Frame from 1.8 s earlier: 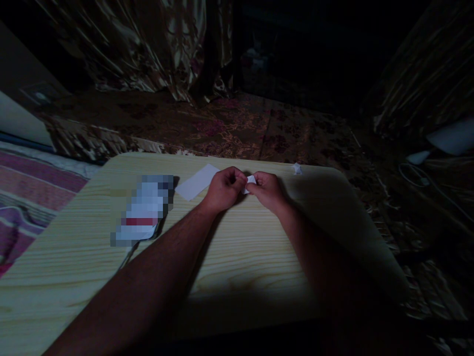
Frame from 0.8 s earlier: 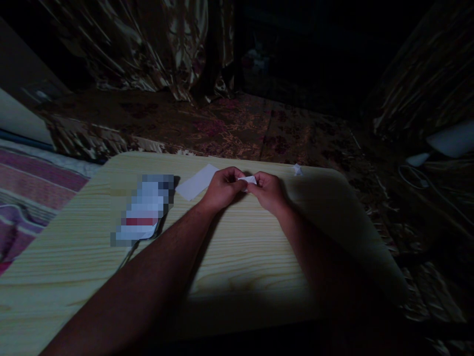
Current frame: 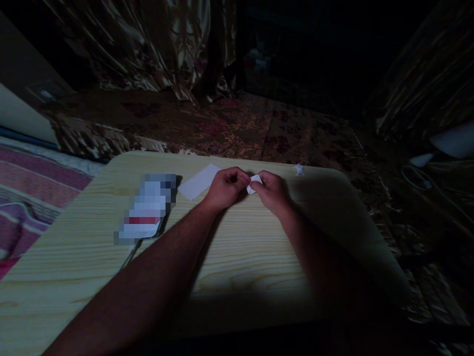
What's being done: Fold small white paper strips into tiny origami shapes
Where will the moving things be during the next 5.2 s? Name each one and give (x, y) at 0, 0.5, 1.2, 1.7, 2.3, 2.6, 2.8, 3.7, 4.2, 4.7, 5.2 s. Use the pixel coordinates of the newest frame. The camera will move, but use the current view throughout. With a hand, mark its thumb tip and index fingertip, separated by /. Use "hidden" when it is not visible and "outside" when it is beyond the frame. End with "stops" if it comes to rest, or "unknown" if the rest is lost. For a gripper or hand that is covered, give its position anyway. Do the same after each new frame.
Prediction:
small folded white paper: (253, 184) (254, 180) (247, 173) (247, 174) (245, 175) stops
right hand: (252, 183)/(253, 184) (251, 182)/(253, 183) (256, 173)/(259, 176) (253, 178)/(256, 179) (254, 180)/(251, 179) stops

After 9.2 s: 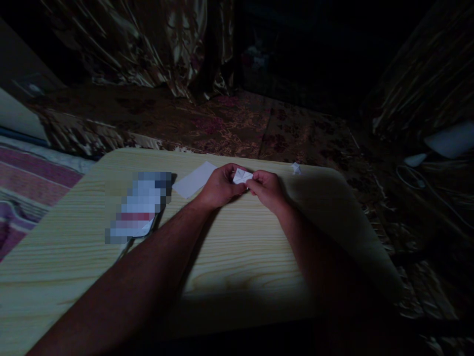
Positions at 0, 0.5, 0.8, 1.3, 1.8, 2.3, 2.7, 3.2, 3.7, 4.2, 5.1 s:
left hand: (249, 187)/(246, 174) (248, 185)/(243, 169) (248, 183)/(242, 168) (250, 184)/(243, 187) (250, 185)/(243, 188) (249, 187)/(244, 188) (249, 187)/(245, 188) (246, 183)/(239, 185) stops

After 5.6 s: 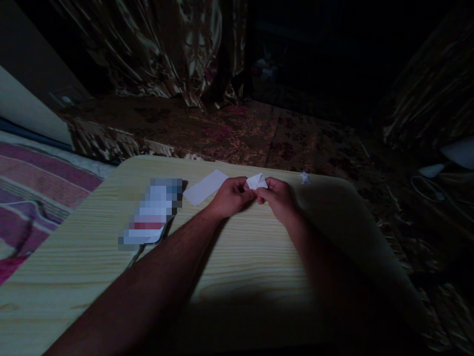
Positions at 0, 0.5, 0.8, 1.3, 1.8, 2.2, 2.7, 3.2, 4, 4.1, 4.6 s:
small folded white paper: (256, 182) (257, 184) (255, 181) (251, 183) (251, 183) (249, 181) (247, 186) (249, 192) (247, 197) (246, 198) (249, 200)
left hand: (259, 193)/(251, 196) (259, 195)/(253, 197) (257, 192)/(250, 195) (256, 188)/(252, 191) (255, 187)/(253, 188) (254, 185)/(250, 184) (253, 190)/(251, 180) (252, 188)/(251, 184) (254, 190)/(251, 186) stops

